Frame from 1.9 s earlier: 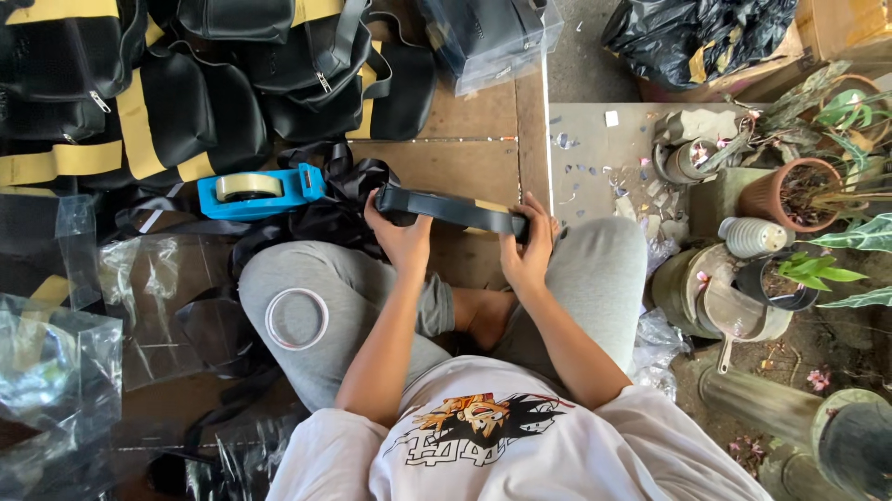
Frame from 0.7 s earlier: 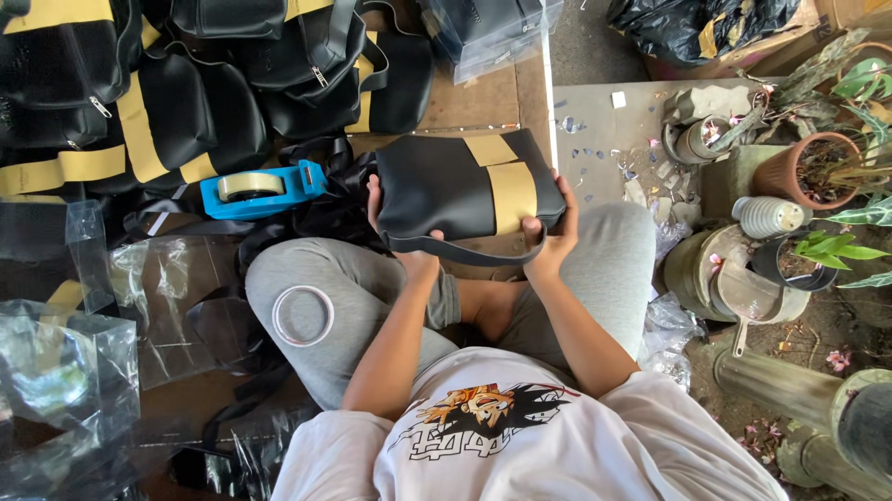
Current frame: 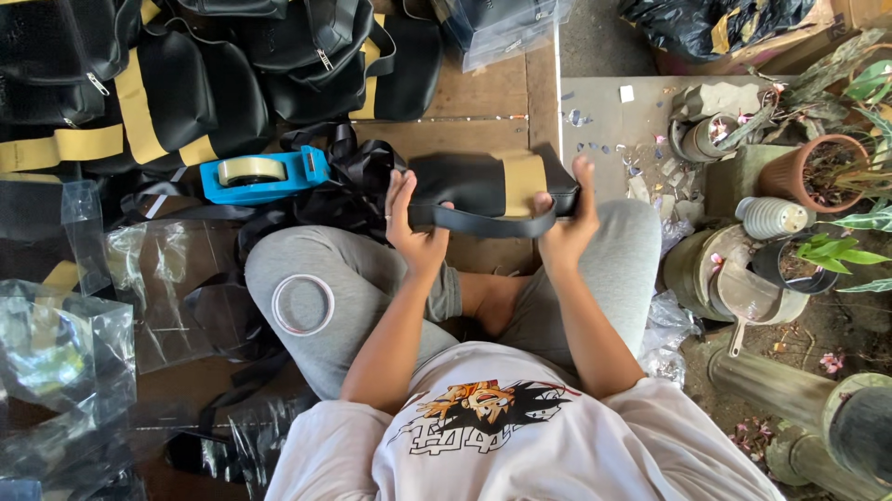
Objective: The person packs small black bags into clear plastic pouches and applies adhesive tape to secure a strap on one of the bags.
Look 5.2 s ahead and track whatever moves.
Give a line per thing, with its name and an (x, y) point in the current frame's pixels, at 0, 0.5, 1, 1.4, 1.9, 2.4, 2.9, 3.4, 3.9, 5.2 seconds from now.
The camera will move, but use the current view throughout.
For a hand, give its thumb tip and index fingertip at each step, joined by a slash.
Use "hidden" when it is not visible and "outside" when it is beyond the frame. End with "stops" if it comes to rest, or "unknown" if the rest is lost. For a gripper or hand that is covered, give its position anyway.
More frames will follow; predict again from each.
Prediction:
black bag with tan band and strap: (488, 189) (487, 194) (505, 187) (473, 199) (506, 160) (507, 185) (495, 188) (496, 195) (496, 196) (508, 224)
left hand: (449, 199)/(411, 177) (445, 193)/(415, 162) (411, 198)/(440, 179) (431, 239)/(377, 175) (435, 196)/(416, 171) (410, 209)/(397, 178) (442, 226)/(421, 196) (445, 221)/(430, 205) (444, 228)/(430, 212) (471, 216)/(413, 204)
right hand: (534, 189)/(570, 165) (528, 178)/(541, 171) (601, 162)/(579, 175) (548, 170)/(526, 186) (570, 156)/(570, 159) (576, 169)/(574, 169) (558, 172)/(565, 173) (558, 176)/(563, 181) (558, 178)/(556, 181) (545, 201)/(590, 180)

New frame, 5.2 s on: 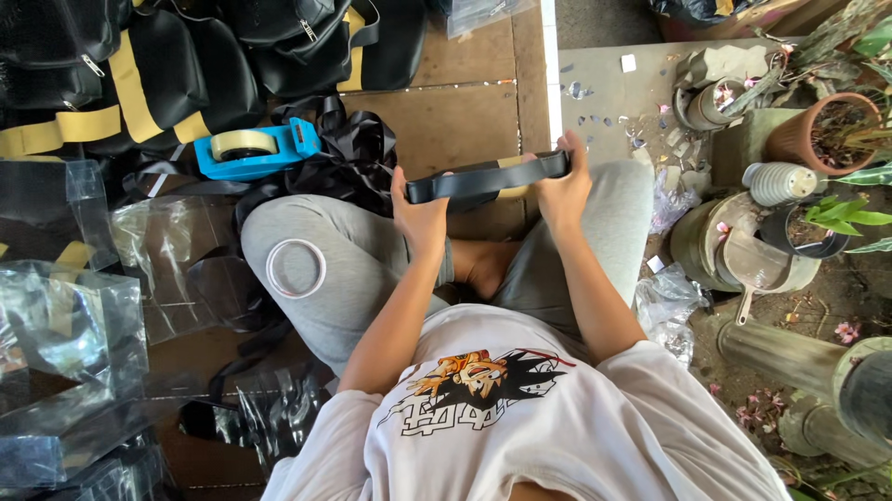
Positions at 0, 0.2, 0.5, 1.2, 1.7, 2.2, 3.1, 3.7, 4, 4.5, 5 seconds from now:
black bag with tan band and strap: (486, 182) (476, 181) (468, 182) (462, 177) (470, 176) (461, 177) (460, 170) (465, 165) (466, 166) (468, 165) (478, 165)
left hand: (448, 175)/(391, 167) (440, 173)/(376, 162) (436, 171)/(391, 178) (427, 159)/(387, 174) (434, 164)/(390, 175) (422, 168)/(390, 182) (425, 165)/(392, 174) (432, 162)/(401, 174) (431, 160)/(400, 171) (429, 156)/(391, 166) (446, 171)/(389, 166)
right hand: (522, 157)/(568, 134) (510, 164)/(555, 140) (498, 162)/(551, 148) (501, 166)/(523, 165) (502, 157)/(544, 148) (504, 174)/(534, 145) (499, 168)/(514, 158) (504, 148)/(520, 156) (499, 144)/(521, 157) (506, 153)/(579, 129) (538, 158)/(574, 124)

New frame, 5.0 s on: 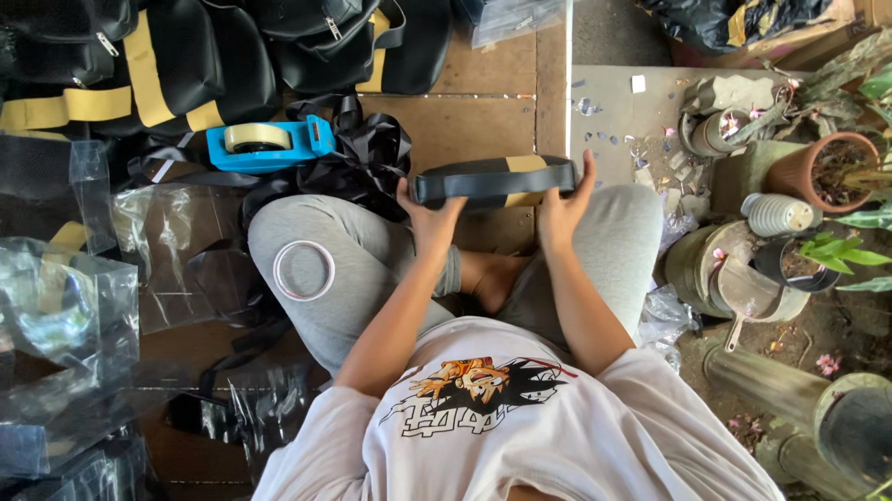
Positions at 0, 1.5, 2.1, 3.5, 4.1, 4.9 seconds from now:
black bag with tan band and strap: (493, 182) (499, 207) stops
thin white tape roll: (302, 270) (457, 256) (477, 248) (485, 252) (483, 248) (464, 237)
left hand: (462, 187)/(404, 177) (455, 288)/(459, 263) (491, 286)/(490, 270) (503, 296)/(505, 291) (499, 289)/(502, 287) (481, 272)/(487, 263)
right hand: (555, 181)/(594, 151) (463, 259)/(458, 227) (503, 264)/(497, 247) (511, 250)/(514, 229) (510, 251)/(525, 230) (512, 259)/(514, 232)

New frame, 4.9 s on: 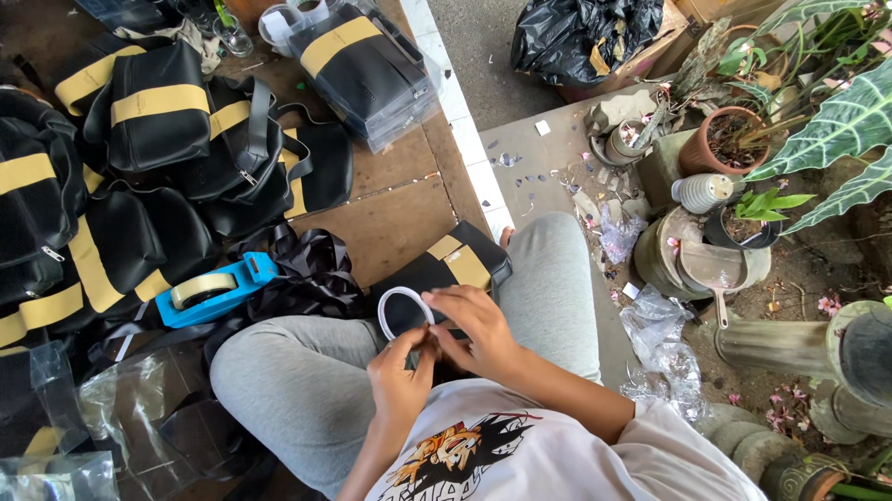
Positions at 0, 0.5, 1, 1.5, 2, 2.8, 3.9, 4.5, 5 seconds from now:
thin white tape roll: (406, 315) (412, 316) (426, 309) (399, 296) (382, 274) (392, 299) (401, 306) (404, 316) (242, 368)
strip of white adhesive tape: hidden hidden (454, 317) (452, 307) (454, 281) (427, 277) (444, 278) (443, 292) (478, 289)
left hand: (426, 341)/(427, 331) (437, 345)/(432, 334) (445, 336)/(439, 331) (422, 324)/(424, 318) (414, 300)/(415, 293) (409, 322)/(408, 320) (422, 327)/(419, 323) (391, 336)/(397, 335) (263, 365)/(259, 367)
right hand: (437, 322)/(428, 299) (440, 314)/(433, 302) (465, 302)/(457, 308) (486, 278)/(473, 287) (499, 276)/(506, 249) (425, 330)/(403, 327) (424, 321)/(420, 314) (407, 331)/(410, 335) (472, 289)/(460, 291)

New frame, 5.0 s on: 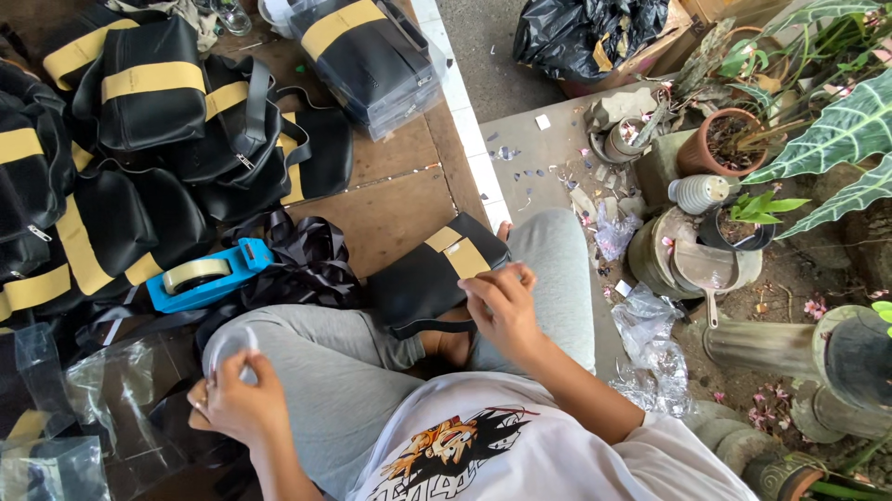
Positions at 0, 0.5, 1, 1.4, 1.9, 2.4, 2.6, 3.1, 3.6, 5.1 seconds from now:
black bag with tan band and strap: (438, 273) (438, 273) (424, 271) (433, 272) (413, 263) (365, 253) (364, 250) (367, 251) (352, 248) (351, 256)
strip of white adhesive tape: (479, 284) (492, 293) (460, 273) (410, 300) (449, 305) (460, 318) (474, 306) (442, 296) (441, 300) (429, 289)
left hand: (256, 353)/(252, 355) (358, 336)/(328, 314) (473, 340)/(469, 322) (465, 333)/(458, 331) (457, 324)/(425, 269) (443, 346)/(431, 284) (425, 343)/(420, 286) (431, 342)/(430, 289) (435, 347)/(428, 293) (427, 346)/(418, 286)
right hand: (474, 283)/(462, 285) (484, 296)/(479, 295) (464, 252)/(465, 221) (397, 289)/(383, 240) (452, 318)/(456, 254) (467, 319)/(487, 254) (477, 295)/(498, 253) (445, 288)/(457, 259) (440, 291)/(445, 251) (427, 313)/(426, 300)

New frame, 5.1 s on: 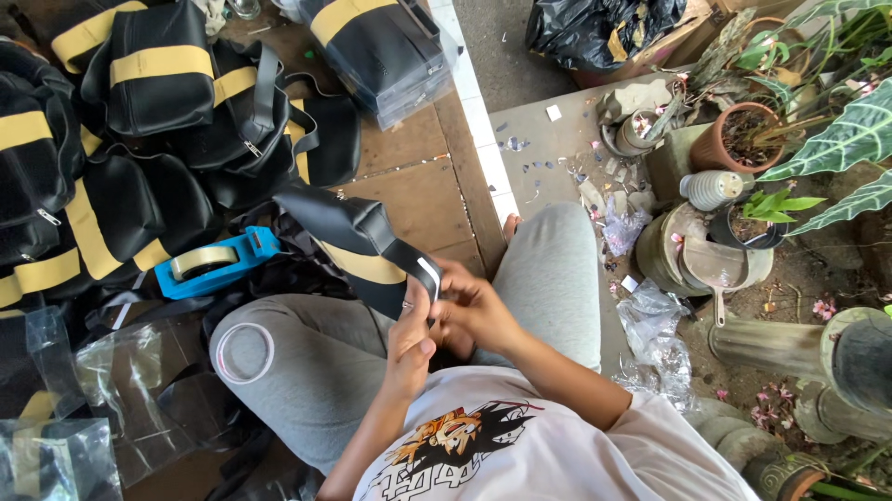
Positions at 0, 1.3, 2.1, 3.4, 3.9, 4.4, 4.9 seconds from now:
black bag with tan band and strap: (355, 248) (410, 277) (407, 272) (390, 268) (357, 237) (365, 214) (355, 219)
strip of white adhesive tape: (433, 283) (394, 319) (392, 320) (399, 321) (396, 316) (416, 317) (432, 297)
left hand: (430, 341)/(423, 280) (367, 285)/(376, 298) (364, 279)/(378, 299) (364, 275)/(374, 296) (366, 279)/(380, 303) (404, 294)/(404, 310) (441, 293)/(423, 270)
right hand: (431, 307)/(430, 294) (410, 338)/(424, 341) (410, 337)/(421, 339) (414, 333)/(426, 342) (413, 332)/(425, 336) (422, 320)/(436, 325) (450, 324)/(462, 326)

